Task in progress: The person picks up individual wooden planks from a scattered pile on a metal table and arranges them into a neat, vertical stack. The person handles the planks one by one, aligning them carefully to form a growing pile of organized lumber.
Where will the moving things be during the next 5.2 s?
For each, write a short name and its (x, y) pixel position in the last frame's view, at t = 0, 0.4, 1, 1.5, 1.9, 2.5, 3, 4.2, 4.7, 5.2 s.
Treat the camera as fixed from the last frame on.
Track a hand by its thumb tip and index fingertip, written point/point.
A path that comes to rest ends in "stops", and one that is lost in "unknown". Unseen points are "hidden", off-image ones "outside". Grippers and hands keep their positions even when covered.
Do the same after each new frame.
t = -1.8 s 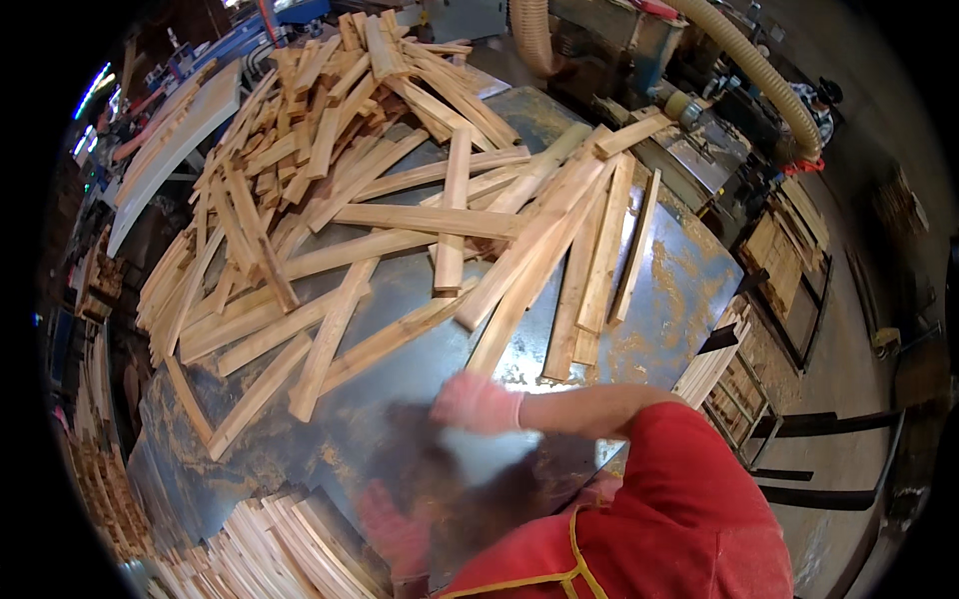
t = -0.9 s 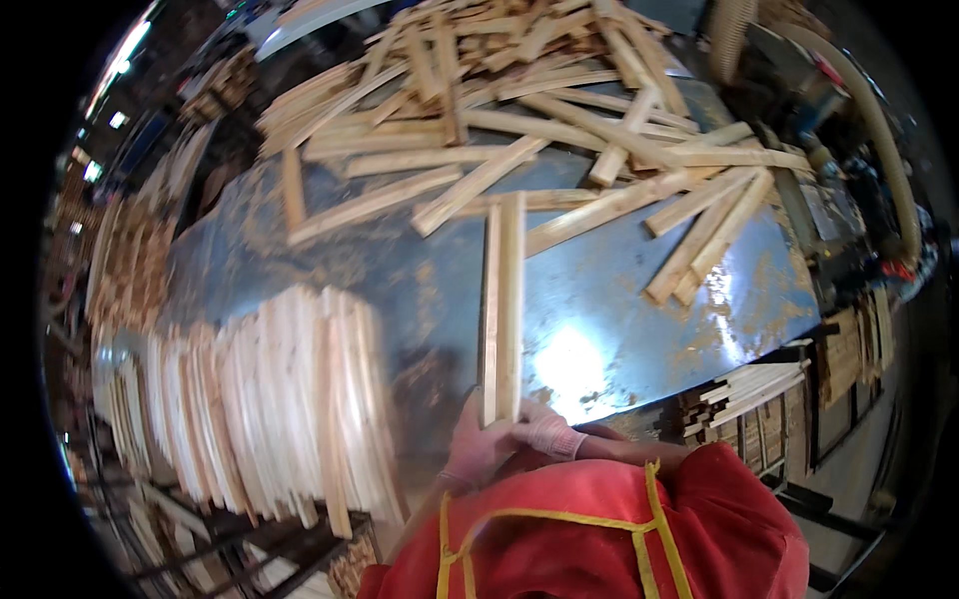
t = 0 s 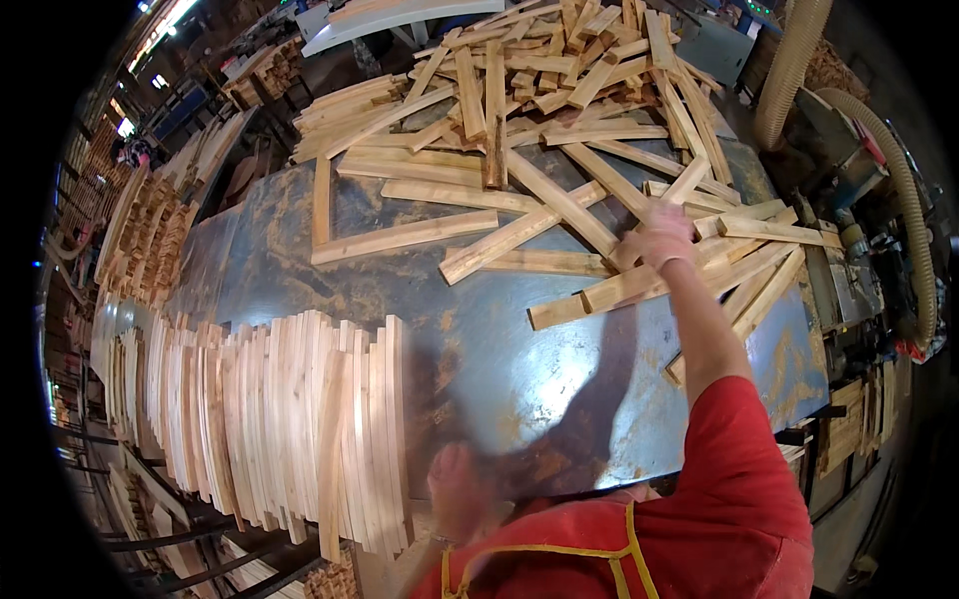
pinkish wooden plank: (607, 180) (581, 275) (436, 423) (408, 425) (408, 423) (408, 423) (408, 423) hidden hidden hidden
wide wooden plank: (667, 274) (667, 274) (682, 361) (472, 341) (451, 238) (434, 360) (477, 269) hidden hidden hidden
yellowish wooden plank: hidden (531, 247) (531, 247) (531, 247) (531, 247) (531, 247) (531, 247) (531, 247) (426, 406) (423, 429)
brown wooden plank: hidden hidden hidden hidden hidden (647, 313) (647, 313) (647, 313) (647, 313) (596, 317)
tan wooden plank: hidden hidden hidden hidden hidden hidden hidden (494, 249) (445, 258) (445, 258)
left hand: (491, 477)/(469, 448) (543, 437)/(519, 402) (435, 503)/(421, 475) (417, 483)/(386, 456) (413, 485)/(389, 463) (418, 481)/(394, 458) (417, 480)/(391, 455) (481, 433)/(442, 402) (436, 467)/(411, 442) (436, 468)/(414, 435)
right hand: (630, 234)/(652, 216) (586, 376)/(610, 359) (635, 353)/(638, 350) (515, 403)/(509, 397) (535, 297)/(513, 303) (547, 361)/(543, 360) (522, 301)/(518, 291) (553, 253)/(547, 213) (462, 453)/(471, 402) (581, 339)/(601, 321)

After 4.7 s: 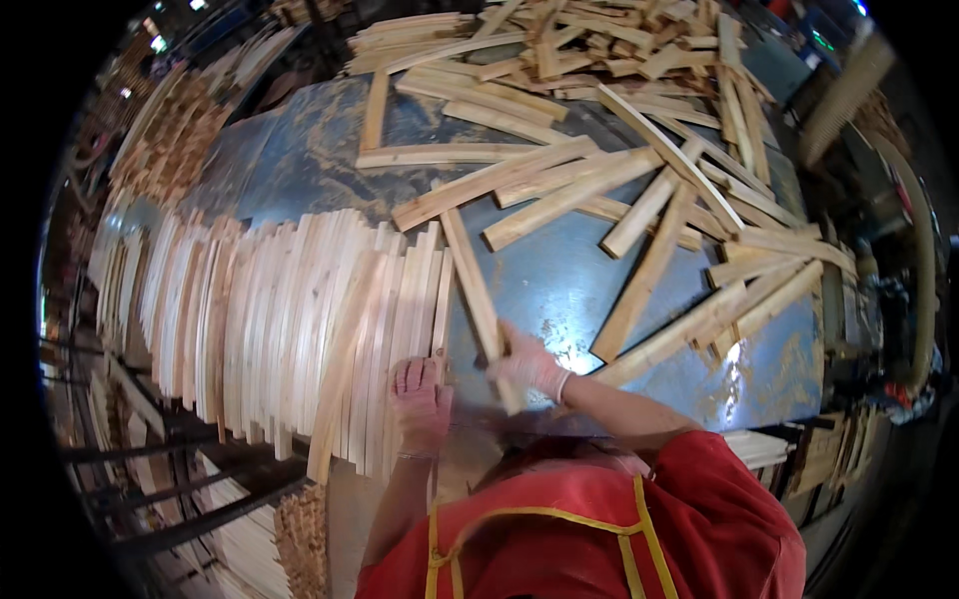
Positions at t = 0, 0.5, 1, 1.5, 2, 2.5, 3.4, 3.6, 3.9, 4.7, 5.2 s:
long wooden plank: (674, 337) (674, 337) (674, 337) (674, 337) (674, 337) (674, 337) (517, 339) (464, 344) (460, 354) hidden hidden
yellowish wooden plank: (479, 307) (454, 342) (450, 351) (450, 351) (450, 351) (450, 351) hidden hidden hidden hidden hidden
brown wooden plank: (644, 273) (646, 270) (636, 289) (599, 331) (618, 311) (710, 5) hidden hidden hidden hidden hidden
wooden plank: hidden hidden hidden hidden hidden hidden (659, 365) (648, 361) (604, 359) (548, 330) (470, 359)
wooden plank: hidden hidden hidden hidden hidden hidden (715, 283) (715, 283) (710, 282) (569, 331) (488, 361)
left hand: (450, 390)/(430, 359) (450, 391)/(434, 352) (585, 410)/(575, 372) (542, 427)/(533, 382) (547, 439)/(545, 411) (590, 404)/(582, 389) (491, 412)/(471, 391) (468, 400)/(444, 365) (553, 414)/(544, 366) (543, 402)/(529, 375) (508, 422)/(477, 384)
right hand: (485, 377)/(501, 327) (622, 285)/(643, 273) (624, 306)/(602, 301) (560, 412)/(549, 401) (553, 405)/(546, 407) (683, 174)/(701, 147) (628, 378)/(619, 345) (625, 385)/(615, 359) (687, 310)/(681, 273) (555, 321)/(562, 300) (488, 375)/(493, 347)

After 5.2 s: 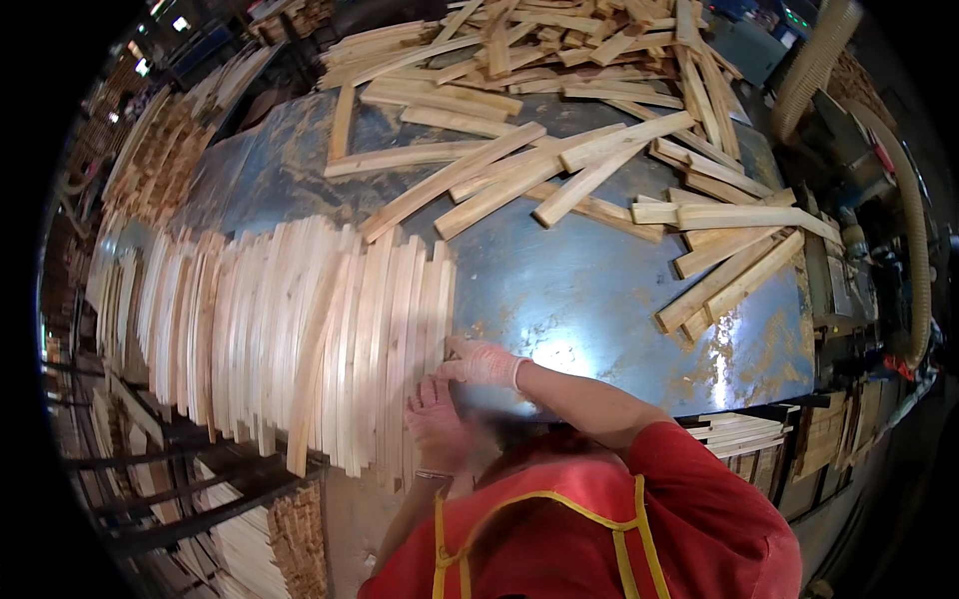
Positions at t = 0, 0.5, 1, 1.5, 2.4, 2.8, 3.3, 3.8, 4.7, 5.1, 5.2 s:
wooden plank: (716, 282) (685, 244) (592, 322) (483, 343) (441, 361) hidden hidden hidden hidden hidden hidden
wooden plank: (697, 214) (697, 214) (696, 212) (519, 343) outside hidden hidden hidden hidden hidden hidden
wooden plank: hidden hidden hidden (692, 197) (692, 197) (675, 260) (640, 291) (689, 311) (658, 316) (534, 361) (510, 347)
knotty wooden plank: (599, 210) (599, 210) (599, 210) (599, 210) (599, 210) (599, 210) (599, 210) (540, 227) (492, 335) (481, 347) (481, 331)
left hand: (471, 412)/(438, 376) (489, 390)/(467, 346) (551, 384)/(536, 348) (496, 404)/(475, 378) (547, 392)/(531, 359) (543, 370)/(530, 331) (495, 423)/(469, 385) (470, 414)/(455, 381) (491, 443)/(485, 419) (477, 451)/(453, 425) (480, 451)/(449, 424)
right hand: (445, 366)/(452, 339) (667, 277)/(652, 254) (650, 231)/(653, 207) (502, 300)/(505, 300) (698, 186)/(698, 156) (666, 281)/(652, 254) (559, 293)/(571, 280) (552, 286)/(565, 258) (671, 337)/(671, 302) (539, 309)/(535, 305) (517, 314)/(511, 322)

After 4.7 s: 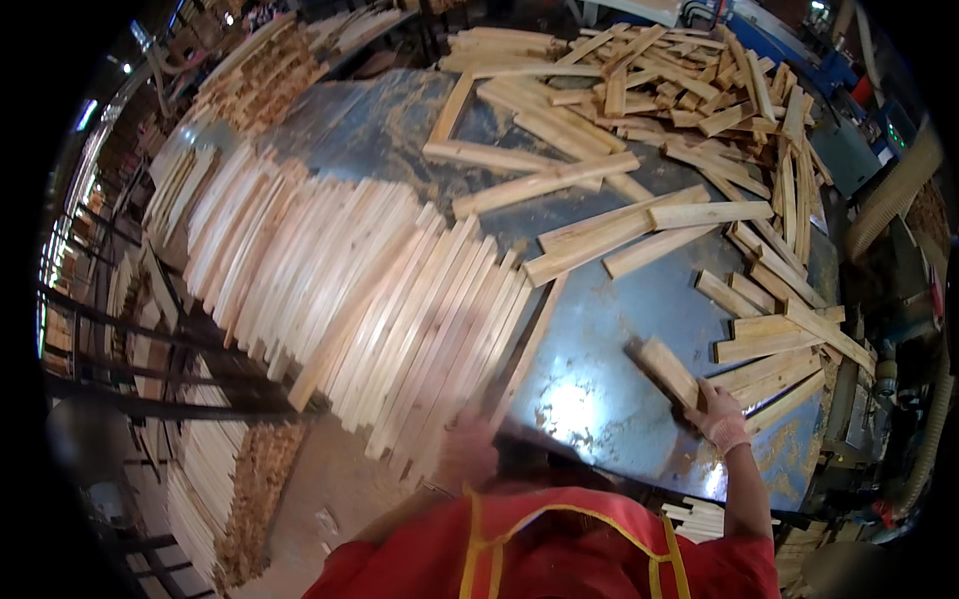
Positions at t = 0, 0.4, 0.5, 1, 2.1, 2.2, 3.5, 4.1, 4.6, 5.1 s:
wooden plank: (685, 389) (559, 389) (543, 368) (521, 344) hidden hidden hidden hidden hidden hidden
bundle of wooden planks: hidden hidden hidden (459, 352) (472, 365) (481, 369) (530, 162) (493, 364) (493, 363) (438, 308)
left hand: (489, 448)/(492, 424) (474, 449)/(462, 418) (477, 451)/(459, 415) (490, 432)/(491, 405) (392, 424)/(399, 424) (412, 435)/(416, 434) (426, 273)/(377, 189) (419, 355)/(421, 333) (440, 361)/(416, 350) (380, 312)/(371, 308)
right hand: (689, 414)/(701, 382) (582, 343)/(579, 339) (559, 340)/(551, 346) (595, 229)/(594, 241) (546, 365)/(566, 341) (555, 356)/(576, 334) (649, 263)/(687, 226) (562, 416)/(576, 386) (541, 384)/(567, 375) (498, 341)/(511, 329)

